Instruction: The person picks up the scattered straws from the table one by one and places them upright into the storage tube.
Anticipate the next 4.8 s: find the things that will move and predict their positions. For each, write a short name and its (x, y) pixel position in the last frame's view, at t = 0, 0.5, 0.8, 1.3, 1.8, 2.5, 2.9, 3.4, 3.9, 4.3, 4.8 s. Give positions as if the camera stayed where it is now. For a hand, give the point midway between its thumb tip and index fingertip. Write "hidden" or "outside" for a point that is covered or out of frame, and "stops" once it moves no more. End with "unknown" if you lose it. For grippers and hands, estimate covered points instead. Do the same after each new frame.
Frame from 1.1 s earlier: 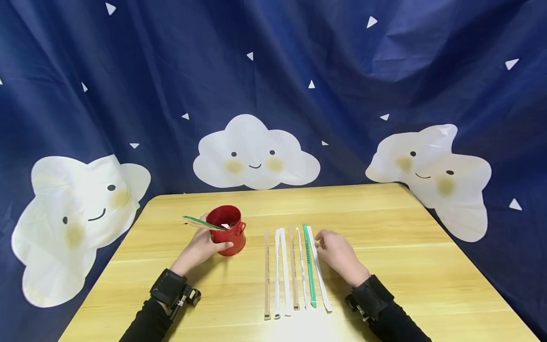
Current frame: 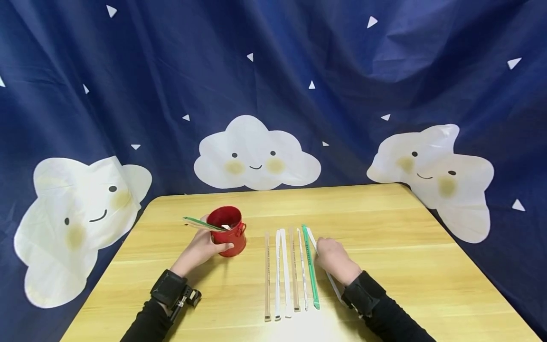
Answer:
white wrapped straw: (325, 266) (326, 267) (326, 266) (326, 259) (319, 244) (306, 223) (297, 212) (275, 208) (239, 209) (228, 207) (221, 214)
right hand: (323, 258) (323, 258) (324, 259) (324, 252) (318, 236) (308, 222) (297, 218) (272, 211) (240, 211) (230, 211) (221, 217)

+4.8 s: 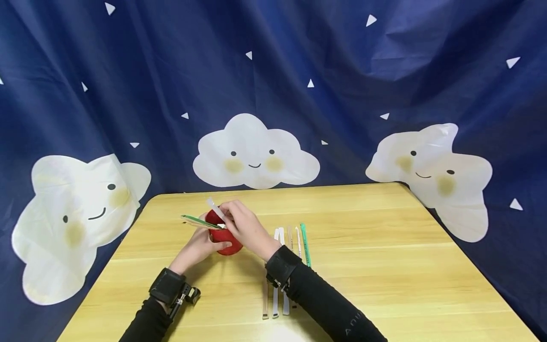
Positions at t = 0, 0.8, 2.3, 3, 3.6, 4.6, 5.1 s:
green wrapped straw: (308, 260) (308, 260) (306, 264) (312, 263) (312, 261) (305, 246) (301, 236)
right hand: (219, 215) (237, 217) (310, 259) (312, 255) (313, 256) (304, 240) (301, 230)

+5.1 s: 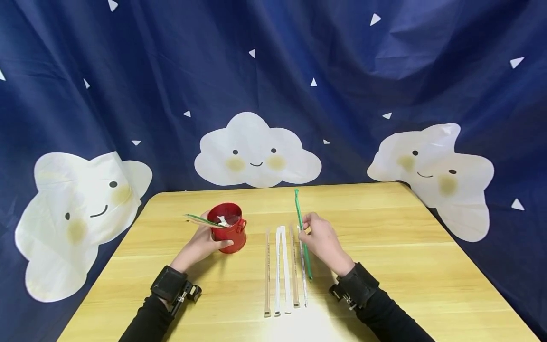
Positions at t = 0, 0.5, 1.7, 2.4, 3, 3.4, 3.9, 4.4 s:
green wrapped straw: (303, 235) (297, 225) (268, 201) (232, 198) (225, 199) (211, 223) stops
right hand: (303, 229) (296, 222) (267, 205) (231, 200) (226, 202) (226, 204) (254, 210) (283, 233)

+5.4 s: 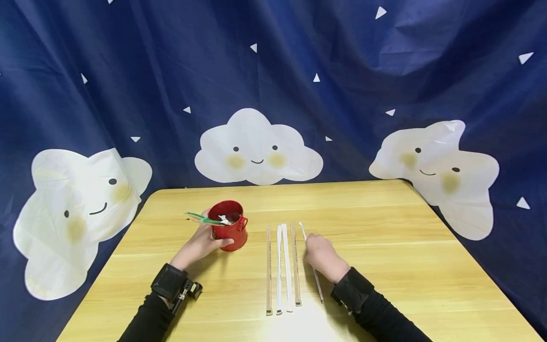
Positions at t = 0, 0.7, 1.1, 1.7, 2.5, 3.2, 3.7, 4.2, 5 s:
thin white wrapped straw: (312, 262) (311, 252) (308, 242) (306, 235) (294, 219) (277, 205) (265, 201) (254, 200) (232, 206)
right hand: (311, 256) (309, 250) (306, 239) (306, 232) (294, 220) (276, 208) (260, 205) (251, 204) (233, 212)

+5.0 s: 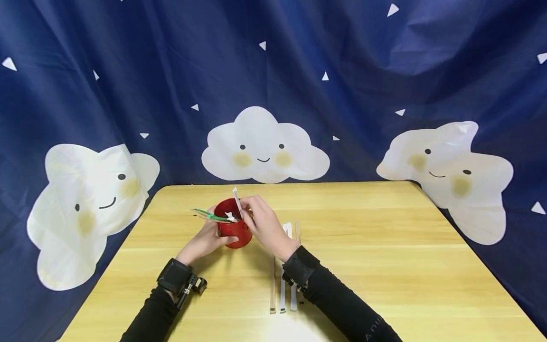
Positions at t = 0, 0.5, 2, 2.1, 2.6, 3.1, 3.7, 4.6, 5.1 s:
brown paper-wrapped straw: (298, 235) (298, 235) (300, 264) (300, 264) (309, 261) (310, 257) (308, 240) (300, 210) (294, 204)
right hand: (240, 210) (238, 214) (300, 257) (301, 258) (308, 256) (308, 256) (305, 236) (302, 217) (296, 214)

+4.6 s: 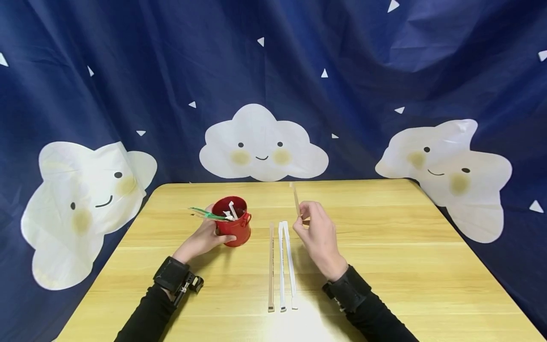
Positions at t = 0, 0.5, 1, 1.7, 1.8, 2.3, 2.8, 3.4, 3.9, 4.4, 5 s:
brown paper-wrapped straw: (298, 209) (293, 203) (266, 195) (241, 195) (236, 195) (222, 193) (220, 206) (215, 212) stops
right hand: (301, 216) (294, 213) (266, 196) (240, 199) (236, 198) (222, 198) (223, 200) (237, 198) (278, 230) (290, 253) (296, 253)

